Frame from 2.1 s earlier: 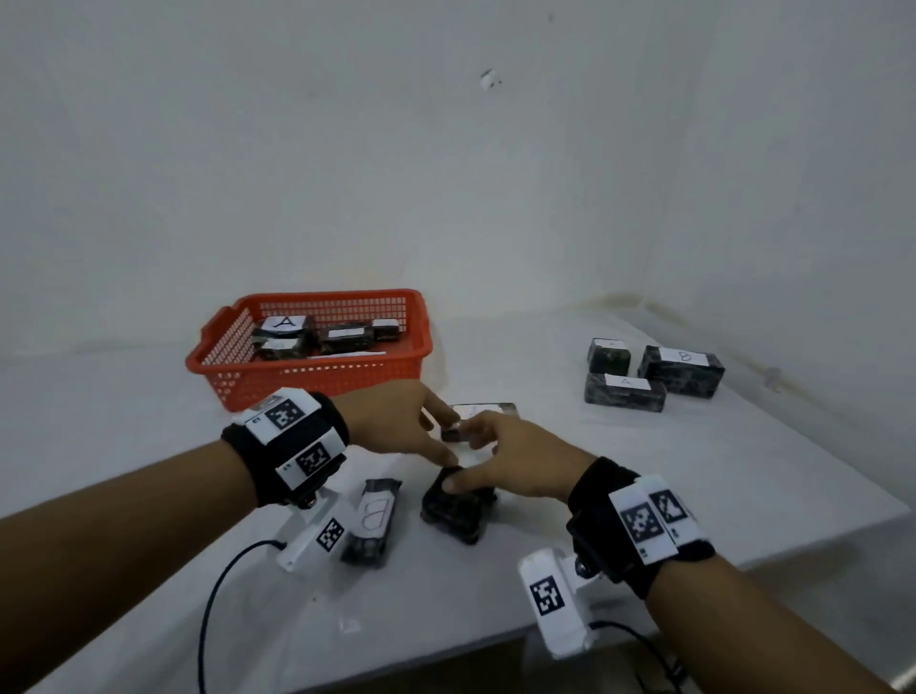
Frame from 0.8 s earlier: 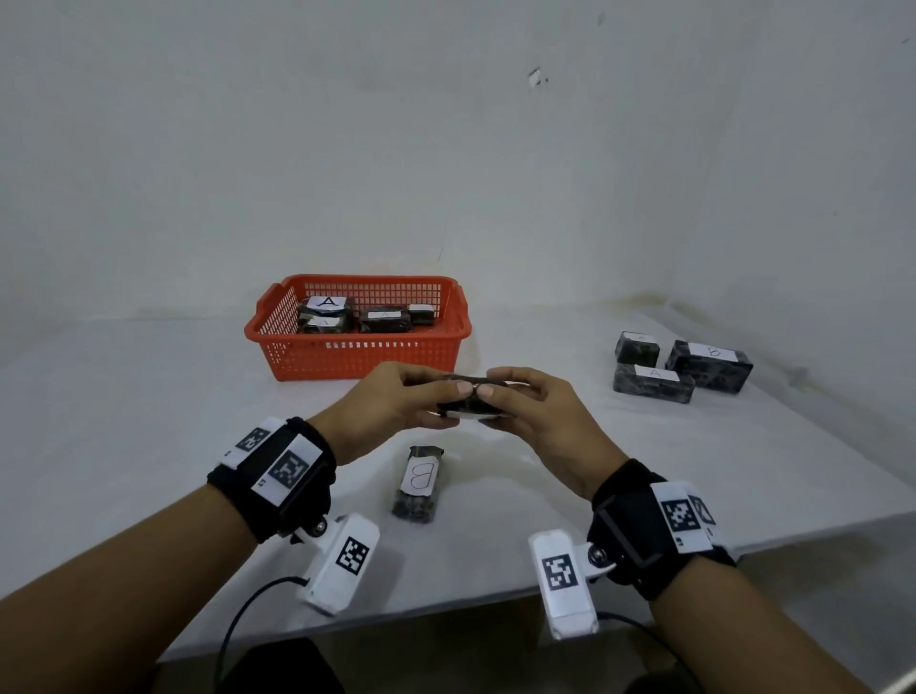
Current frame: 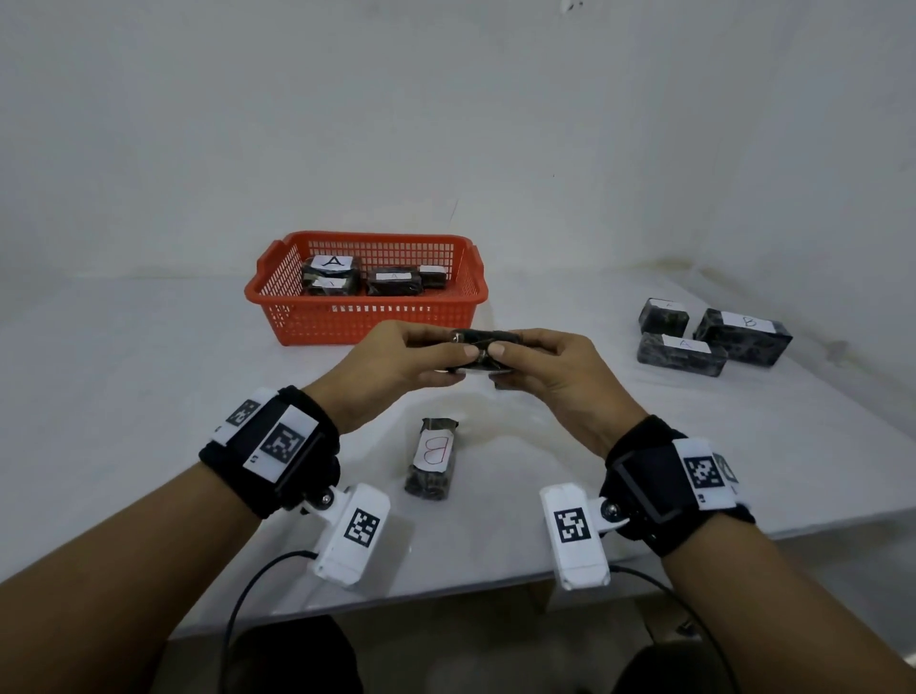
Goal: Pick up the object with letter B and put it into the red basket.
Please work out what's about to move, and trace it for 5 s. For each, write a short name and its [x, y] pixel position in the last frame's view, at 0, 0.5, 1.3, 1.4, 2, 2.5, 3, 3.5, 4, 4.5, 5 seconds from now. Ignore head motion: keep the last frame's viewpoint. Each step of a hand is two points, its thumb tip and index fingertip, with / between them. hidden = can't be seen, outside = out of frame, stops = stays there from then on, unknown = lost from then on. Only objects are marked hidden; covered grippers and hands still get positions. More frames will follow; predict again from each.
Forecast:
square black wrapped block labeled B: [482, 351] [489, 353] [498, 351] [498, 347] [504, 374] [499, 372] [505, 383] [508, 382] [504, 373] stops
left hand: [471, 351]/[477, 344] [476, 350]/[481, 343] [483, 365]/[489, 335] [486, 377]/[486, 326] [487, 369]/[495, 353] [479, 361]/[492, 354] [488, 369]/[498, 362] [493, 366]/[502, 360] [488, 368]/[495, 350] [484, 388]/[487, 347] [494, 365]/[496, 361]
right hand: [494, 350]/[492, 344] [501, 355]/[497, 347] [514, 353]/[500, 353] [517, 354]/[501, 362] [520, 363]/[510, 362] [513, 378]/[510, 363] [528, 361]/[517, 363] [535, 357]/[521, 363] [520, 382]/[516, 373] [520, 363]/[505, 364] [515, 376]/[509, 360]

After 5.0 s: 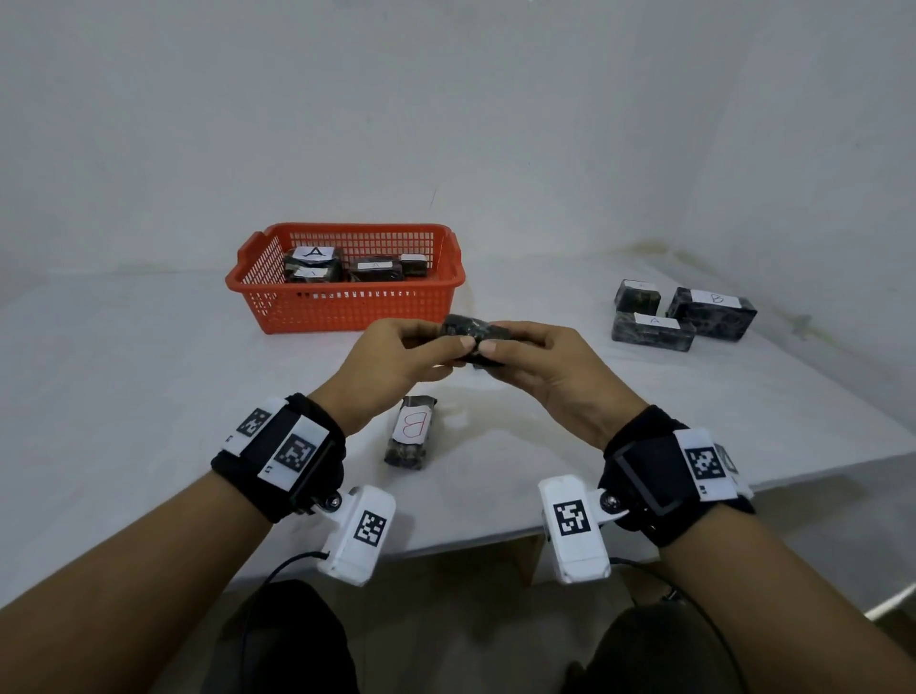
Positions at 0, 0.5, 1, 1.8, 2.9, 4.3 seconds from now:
square black wrapped block labeled B: [477, 341] [480, 336] [485, 348] [480, 358] [478, 360] [495, 353]
right hand: [484, 348]/[480, 335] [492, 349]/[488, 333] [499, 351]/[497, 329] [486, 367]/[480, 348] [497, 351]/[486, 345] [508, 349]/[496, 342]

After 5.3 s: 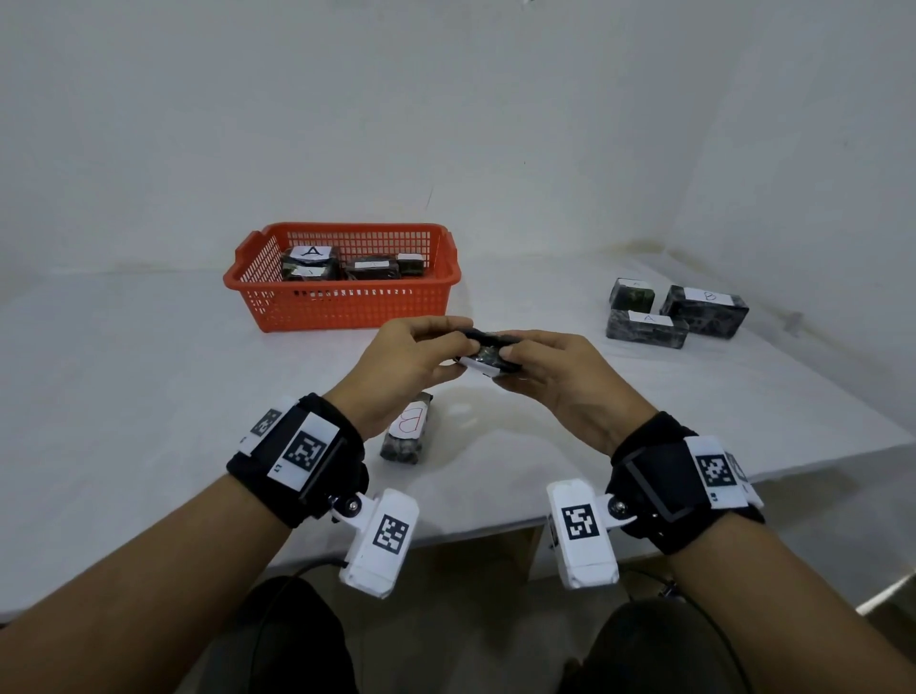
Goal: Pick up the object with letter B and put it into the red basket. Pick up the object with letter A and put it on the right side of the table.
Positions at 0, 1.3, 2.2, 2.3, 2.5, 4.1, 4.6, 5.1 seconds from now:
square black wrapped block labeled B: [488, 352] [492, 348] [488, 352] [490, 357] [488, 353] [308, 263] [300, 282] [306, 291]
left hand: [466, 344]/[473, 333] [468, 373]/[477, 323] [476, 349]/[478, 337] [471, 354]/[476, 339] [475, 346]/[476, 335] [300, 239]/[300, 245] unknown
right hand: [506, 353]/[489, 345] [512, 334]/[495, 346] [512, 334]/[496, 343] [511, 336]/[497, 342] [507, 345]/[497, 341] [315, 253]/[327, 261] [307, 274]/[320, 278] [317, 282]/[327, 284]

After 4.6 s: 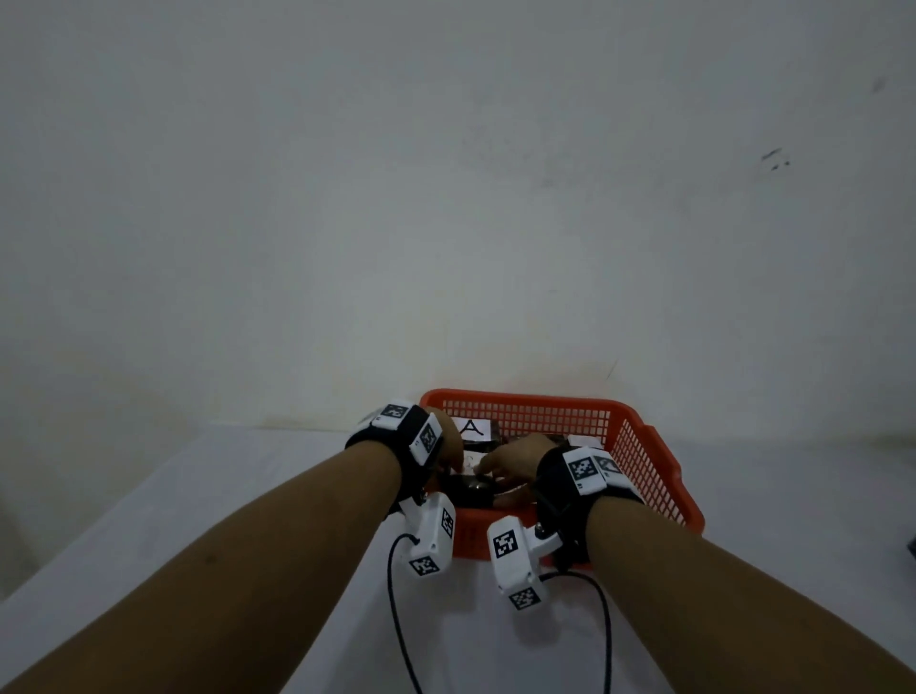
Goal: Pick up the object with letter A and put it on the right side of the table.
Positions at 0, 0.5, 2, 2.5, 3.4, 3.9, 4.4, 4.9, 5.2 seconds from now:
square black wrapped block labeled B: [469, 489] [472, 497] [500, 514] stops
long dark wrapped block labeled A: hidden hidden [822, 677] [836, 677] outside outside outside outside outside
right hand: [477, 477]/[488, 477] [485, 484]/[494, 485] outside/[824, 633] outside/[845, 652] outside outside outside outside outside

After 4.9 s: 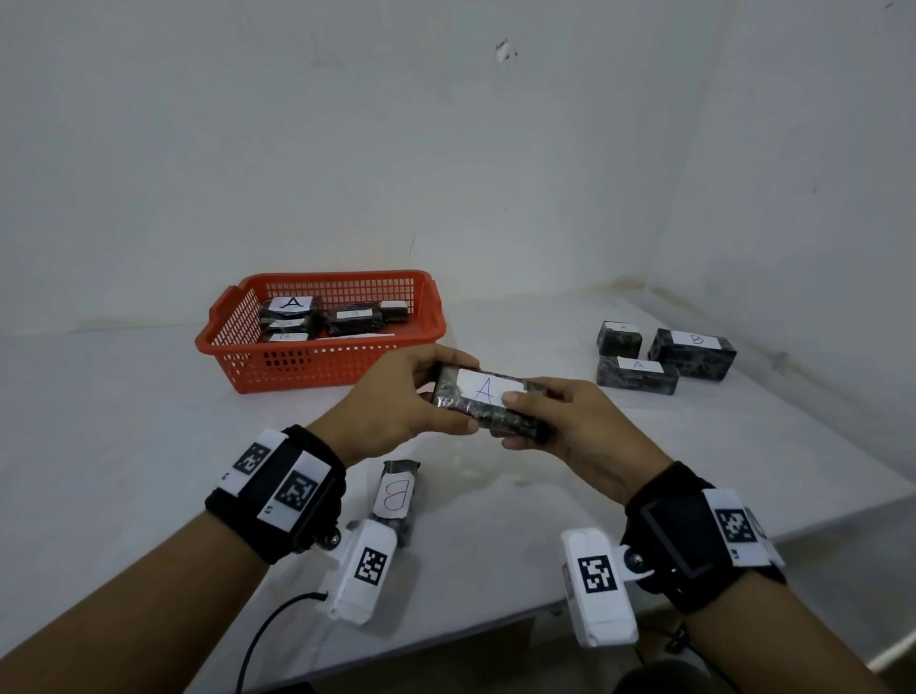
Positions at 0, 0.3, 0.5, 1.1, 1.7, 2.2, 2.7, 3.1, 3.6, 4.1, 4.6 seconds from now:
long dark wrapped block labeled A: [492, 401] [494, 398] [495, 398] [496, 405] [498, 404] [495, 408] [497, 409] stops
left hand: [474, 427]/[475, 368] [470, 389]/[474, 379] [466, 394]/[474, 379] [465, 404]/[474, 377] [478, 395]/[483, 387] [467, 402]/[473, 387] [469, 415]/[472, 383] [471, 435]/[476, 380] [468, 408]/[475, 391] [459, 396]/[474, 387] [468, 433]/[488, 395]
right hand: [506, 395]/[496, 389] [511, 394]/[506, 384] [517, 384]/[507, 385] [512, 397]/[506, 392] [522, 399]/[512, 396] [514, 407]/[510, 393] [525, 419]/[518, 396] [521, 407]/[514, 405] [513, 403]/[514, 408] [535, 409]/[519, 401] [547, 407]/[523, 390]

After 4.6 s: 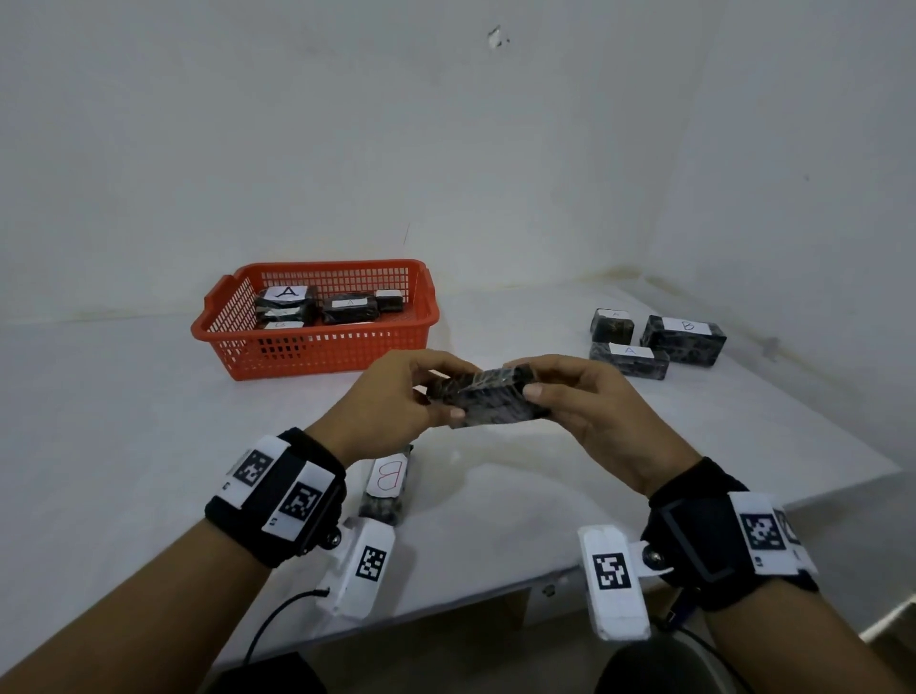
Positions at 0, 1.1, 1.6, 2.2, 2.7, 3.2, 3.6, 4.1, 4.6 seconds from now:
left hand: [459, 415]/[478, 376] [482, 395]/[492, 379] [476, 406]/[474, 378] [482, 420]/[466, 368] [477, 393]/[466, 361] [488, 415]/[483, 374] [498, 410]/[501, 394] [497, 397]/[512, 404] [483, 383]/[507, 398]
right hand: [533, 386]/[511, 371] [506, 386]/[489, 375] [497, 405]/[487, 381] [500, 420]/[493, 376] [502, 413]/[506, 362] [514, 379]/[490, 394] [511, 390]/[489, 395] [517, 408]/[496, 391] [520, 397]/[496, 386]

